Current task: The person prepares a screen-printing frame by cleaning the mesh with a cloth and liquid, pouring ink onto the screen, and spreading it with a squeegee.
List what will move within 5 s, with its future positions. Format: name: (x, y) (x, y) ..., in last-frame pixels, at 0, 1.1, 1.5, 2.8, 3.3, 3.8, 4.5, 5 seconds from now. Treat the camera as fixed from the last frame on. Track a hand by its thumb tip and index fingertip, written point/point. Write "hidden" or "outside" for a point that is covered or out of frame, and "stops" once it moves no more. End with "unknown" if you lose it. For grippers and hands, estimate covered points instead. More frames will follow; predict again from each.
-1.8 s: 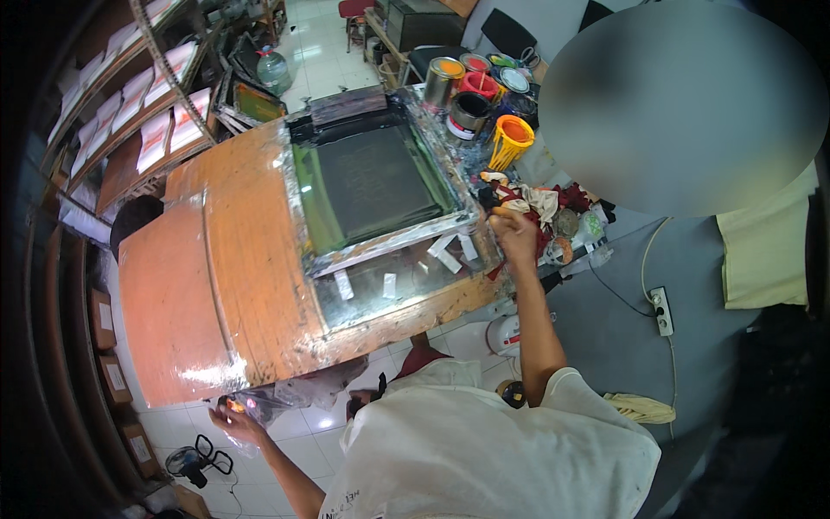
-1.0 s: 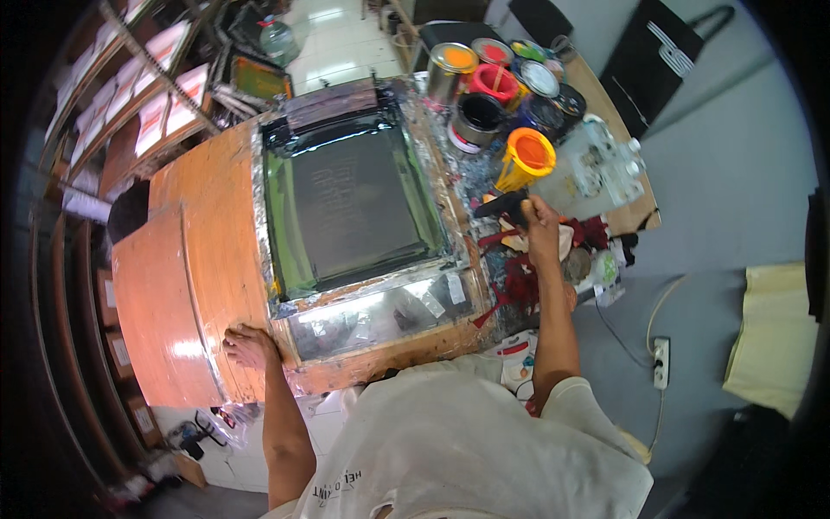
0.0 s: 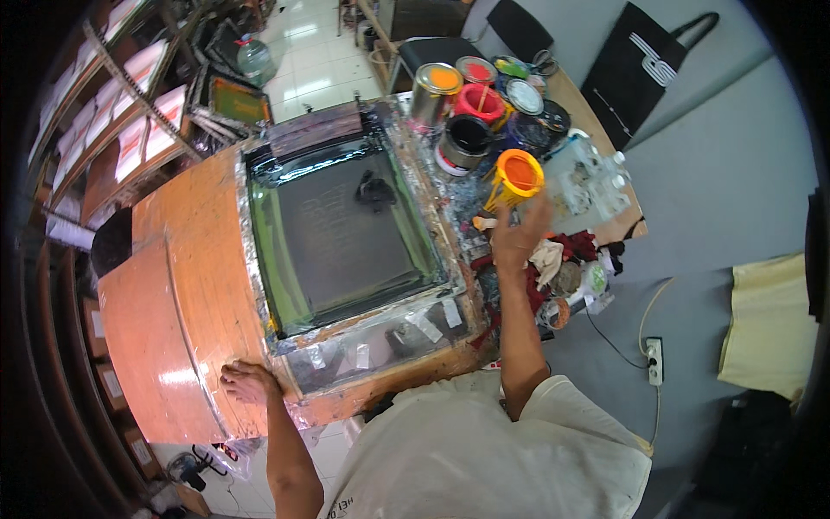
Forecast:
translucent plastic solvent jug: (568, 197) (460, 248) (460, 232) (454, 218) (450, 220) (443, 222) (456, 225) (452, 220)
right hand: (496, 204)/(539, 187) (425, 214)/(432, 171) (408, 205)/(415, 169) (397, 199)/(400, 163) (393, 199)/(397, 163) (387, 201)/(394, 166) (403, 200)/(410, 167) (398, 192)/(408, 162)

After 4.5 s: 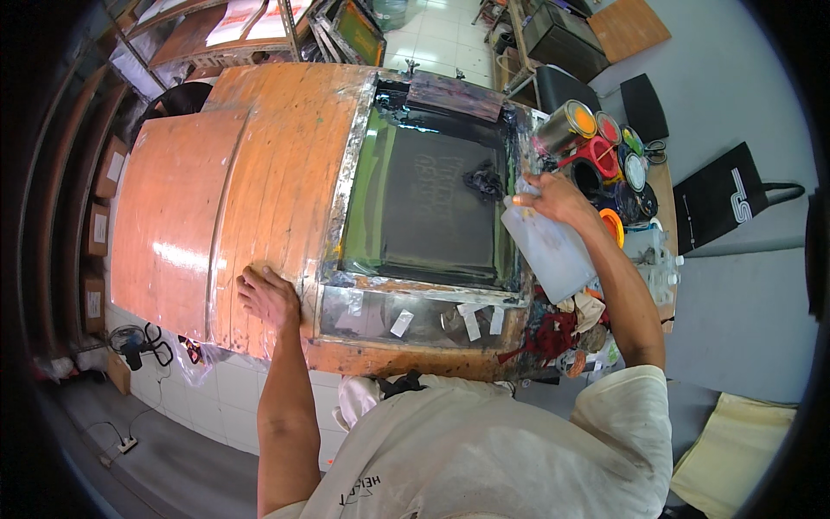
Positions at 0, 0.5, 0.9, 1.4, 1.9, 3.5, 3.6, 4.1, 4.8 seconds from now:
black ink-stained rag: (484, 182) (484, 182) (484, 182) (484, 182) (484, 182) (441, 204) (478, 176) (465, 180) (409, 137)
translucent plastic solvent jug: (547, 248) (543, 242) (543, 248) (536, 255) (542, 288) (612, 272) stops
right hand: (516, 202)/(528, 177) (512, 194)/(527, 172) (512, 202)/(525, 178) (510, 209)/(523, 184) (551, 258)/(579, 227) (444, 214)/(437, 205) (472, 187)/(471, 182) (462, 189)/(458, 177) (416, 162)/(409, 155)

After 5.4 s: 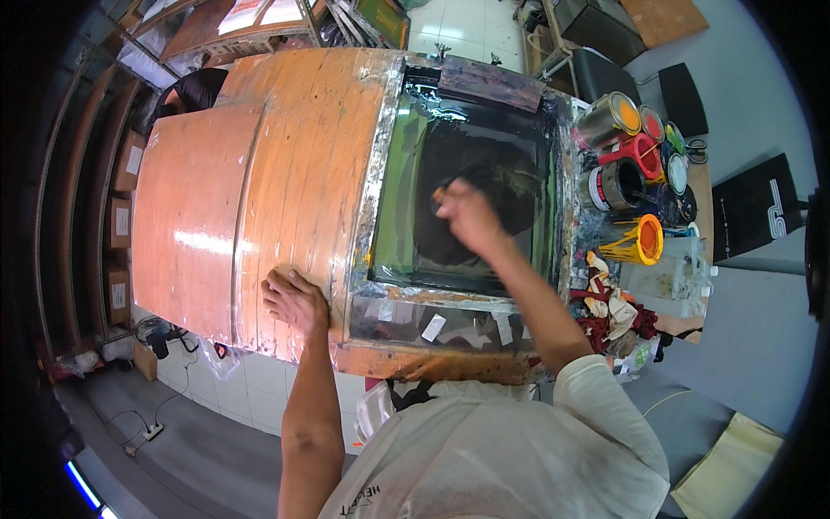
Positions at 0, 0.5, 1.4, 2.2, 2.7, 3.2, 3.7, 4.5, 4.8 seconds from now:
black ink-stained rag: (442, 196) (433, 145) (469, 251) (512, 271) (538, 154) (529, 174) (425, 137) (512, 237) (491, 260)
right hand: (449, 216)/(443, 204) (437, 157)/(430, 149) (473, 262)/(474, 250) (530, 276)/(516, 266) (535, 162)/(530, 153) (533, 182)/(527, 173) (433, 154)/(422, 150) (517, 245)/(507, 238) (509, 259)/(493, 251)

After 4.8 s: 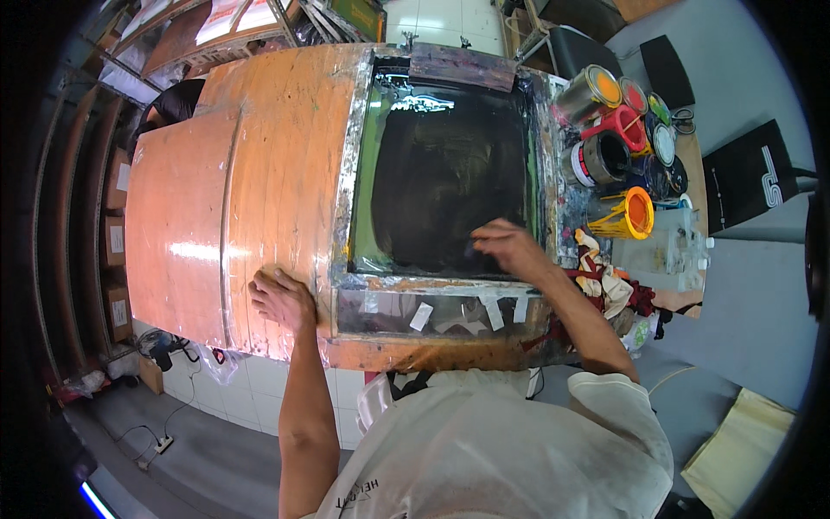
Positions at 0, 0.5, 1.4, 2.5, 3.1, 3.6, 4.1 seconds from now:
black ink-stained rag: (476, 244) (407, 198) (466, 229) hidden hidden hidden hidden
maroon and cream rag bundle: (587, 314) (587, 314) (587, 314) (587, 314) (600, 323) (585, 331) (607, 340)
left hand: (278, 270)/(260, 272) (278, 270)/(259, 273) (273, 268)/(255, 273) (267, 263)/(252, 269) stops
right hand: (495, 242)/(478, 234) (431, 199)/(417, 190) (461, 245)/(457, 239) (643, 290)/(652, 272) (606, 305)/(601, 305) (578, 295)/(585, 290) (597, 291)/(605, 276)

